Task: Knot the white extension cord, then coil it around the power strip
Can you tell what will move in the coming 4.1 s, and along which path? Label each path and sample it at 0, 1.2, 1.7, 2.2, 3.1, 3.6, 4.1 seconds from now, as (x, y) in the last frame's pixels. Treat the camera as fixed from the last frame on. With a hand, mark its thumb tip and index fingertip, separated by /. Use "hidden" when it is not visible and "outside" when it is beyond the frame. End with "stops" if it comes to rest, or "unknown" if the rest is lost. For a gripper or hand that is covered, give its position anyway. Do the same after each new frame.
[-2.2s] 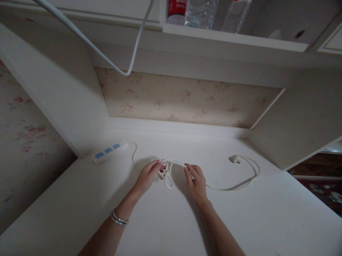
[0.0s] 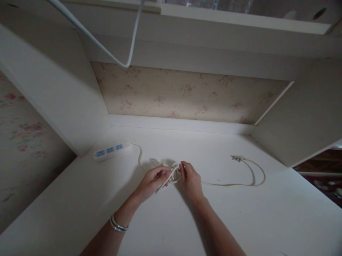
white power strip with extension cord: (110, 151) (109, 152) (110, 151) (112, 152) (114, 152) (109, 154) (103, 157)
left hand: (170, 173)/(172, 173) (156, 161)/(171, 176) (151, 171)/(156, 164) (134, 162)/(135, 155) (171, 162)/(170, 165) (155, 143)/(158, 149) (183, 145)/(187, 145)
right hand: (182, 167)/(180, 164) (183, 166)/(180, 164) (194, 162)/(193, 160) (207, 163)/(206, 164) (200, 163)/(200, 160) (195, 166)/(194, 162) (159, 178)/(155, 167)

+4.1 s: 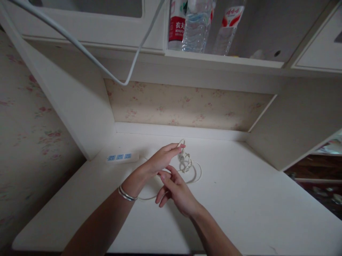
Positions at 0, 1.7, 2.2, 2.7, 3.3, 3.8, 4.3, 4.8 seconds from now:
left hand: (182, 148)/(185, 148) (138, 159)/(141, 164) (133, 167)/(139, 157) (145, 168)/(152, 161) (146, 168)/(153, 161) (168, 171)/(170, 169) (161, 167)/(163, 170) (171, 177)/(169, 180)
right hand: (163, 174)/(160, 167) (245, 166)/(244, 173) (224, 160)/(226, 156) (167, 161)/(172, 156) (175, 175)/(171, 176) (175, 173)/(172, 171) (178, 174)/(173, 169) (172, 173)/(171, 175)

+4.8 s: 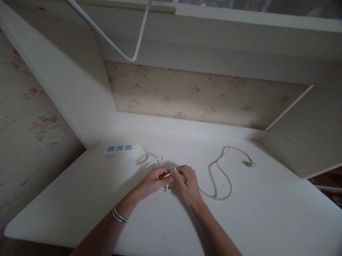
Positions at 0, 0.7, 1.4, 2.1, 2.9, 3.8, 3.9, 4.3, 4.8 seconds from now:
left hand: (174, 176)/(171, 179) (153, 160)/(150, 167) (163, 171)/(166, 180) (155, 166)/(167, 191) (148, 160)/(152, 155) (175, 178)/(179, 169) (175, 178)/(179, 175) (157, 162)/(158, 165) (130, 150)/(132, 158)
right hand: (176, 172)/(173, 174) (189, 165)/(188, 164) (194, 162)/(193, 161) (192, 163)/(189, 162) (200, 159)/(198, 158) (188, 163)/(184, 161) (186, 163)/(182, 162) (200, 160)/(199, 159) (205, 166)/(204, 165)

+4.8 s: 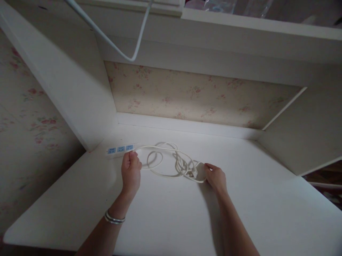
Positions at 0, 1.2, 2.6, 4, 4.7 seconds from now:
left hand: (133, 151)/(135, 159) (162, 167)/(164, 162) (174, 172)/(177, 163) (159, 162)/(162, 163) (124, 150)/(125, 152)
right hand: (206, 165)/(204, 165) (235, 126)/(226, 136) unknown

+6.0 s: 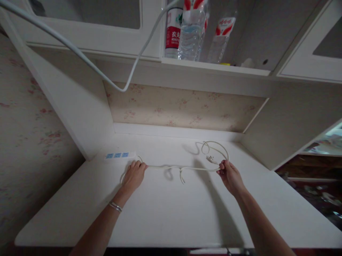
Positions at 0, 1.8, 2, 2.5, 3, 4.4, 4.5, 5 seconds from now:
white power strip with extension cord: (118, 155) (123, 156) (124, 158) (118, 160) (111, 159) (144, 173) (146, 178) (149, 189)
left hand: (147, 167)/(145, 168) (149, 164)/(154, 163) (133, 163)/(137, 154) (123, 163)/(120, 158) (116, 161)/(111, 156) (142, 176)/(151, 166) (145, 183)/(154, 173) (148, 192)/(159, 176)

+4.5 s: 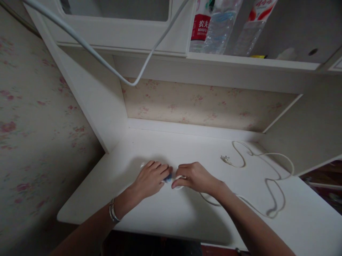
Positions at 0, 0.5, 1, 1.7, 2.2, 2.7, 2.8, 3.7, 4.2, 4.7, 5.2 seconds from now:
white power strip with extension cord: (165, 176) (170, 187) (164, 166) (180, 202) (180, 195) (170, 172) (168, 167) (189, 206) (172, 169) (170, 167) (178, 187)
left hand: (163, 180)/(172, 171) (168, 190)/(179, 176) (162, 170)/(169, 156) (176, 207)/(187, 191) (184, 208)/(187, 182) (176, 178)/(174, 162) (171, 174)/(171, 159) (189, 217)/(193, 196) (176, 176)/(173, 165) (176, 171)/(169, 161) (180, 194)/(181, 179)
right hand: (173, 185)/(176, 181) (185, 163)/(189, 170) (176, 188)/(178, 191) (185, 157)/(196, 171) (187, 153)/(188, 169) (182, 172)/(182, 185) (180, 179)/(181, 189) (189, 156)/(194, 172) (185, 181)/(187, 188) (184, 188)/(186, 189) (183, 175)/(193, 181)

